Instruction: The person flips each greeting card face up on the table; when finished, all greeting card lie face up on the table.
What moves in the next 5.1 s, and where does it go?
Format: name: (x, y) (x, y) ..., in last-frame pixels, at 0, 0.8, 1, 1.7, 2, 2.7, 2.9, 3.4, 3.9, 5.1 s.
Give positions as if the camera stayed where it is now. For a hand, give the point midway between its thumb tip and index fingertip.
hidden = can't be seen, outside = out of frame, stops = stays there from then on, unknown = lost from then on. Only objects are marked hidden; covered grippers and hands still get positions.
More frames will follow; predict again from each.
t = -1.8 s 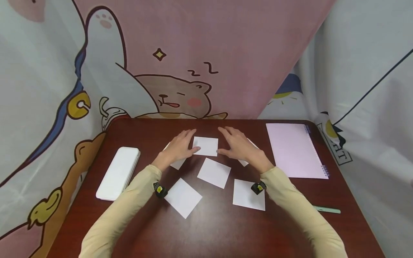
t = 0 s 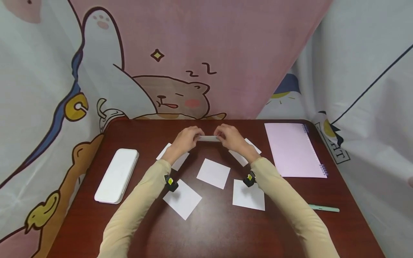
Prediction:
white greeting card with red calligraphy: (245, 152) (245, 152) (245, 152) (245, 152) (248, 152) (253, 150) (253, 147) (247, 147) (240, 146) (236, 145)
left hand: (205, 137) (206, 152) (206, 152) (223, 146) (241, 151) (245, 151) (245, 144) (240, 153) (236, 157) (234, 150)
right hand: (220, 136) (221, 152) (221, 153) (243, 145) (252, 150) (255, 147) (259, 141) (259, 152) (253, 153) (248, 149)

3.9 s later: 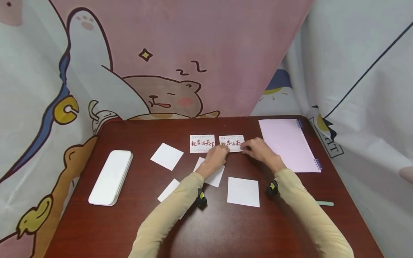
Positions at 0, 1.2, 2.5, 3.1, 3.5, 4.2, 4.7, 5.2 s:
white greeting card with red calligraphy: (167, 156) (167, 156) (169, 157) (166, 158) (166, 154) (172, 148) (174, 145) (175, 144)
left hand: (230, 155) (228, 148) (171, 155) (168, 157) (165, 146) (168, 154) (172, 152) (172, 152)
right hand: (247, 150) (242, 147) (178, 157) (177, 159) (178, 146) (183, 154) (187, 154) (188, 154)

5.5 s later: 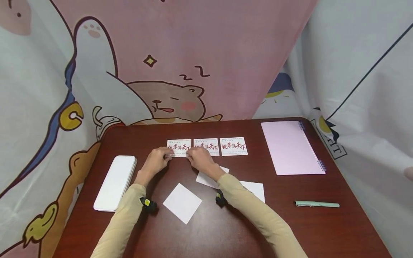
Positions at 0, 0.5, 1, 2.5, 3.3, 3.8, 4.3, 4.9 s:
left hand: (176, 156) (195, 162) (212, 174) (204, 177) (205, 181) (205, 180) (219, 180) (249, 196)
right hand: (194, 157) (210, 157) (224, 177) (221, 176) (221, 181) (221, 180) (232, 177) (258, 196)

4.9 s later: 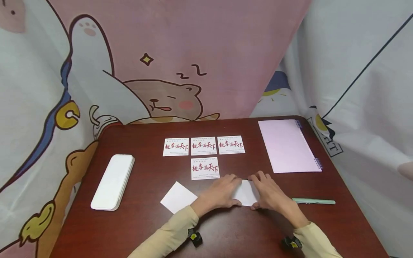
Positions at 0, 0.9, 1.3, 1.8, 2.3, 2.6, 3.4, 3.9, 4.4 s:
white greeting card with red calligraphy: (245, 193) (246, 189) (242, 175) (237, 171) (235, 167) stops
left hand: (246, 194) (244, 181) (240, 178) (236, 180) (234, 178) (234, 177) (216, 177) (186, 184) (181, 198)
right hand: (255, 194) (259, 181) (257, 178) (252, 178) (250, 175) (249, 174) (239, 171) (207, 179) (190, 202)

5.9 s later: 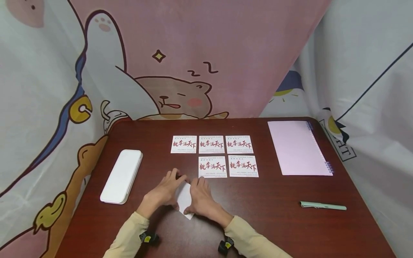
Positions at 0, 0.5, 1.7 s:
white greeting card with red calligraphy: (185, 199) (181, 191) (181, 170)
left hand: (187, 196) (182, 184) (174, 180)
right hand: (193, 201) (194, 185) (191, 181)

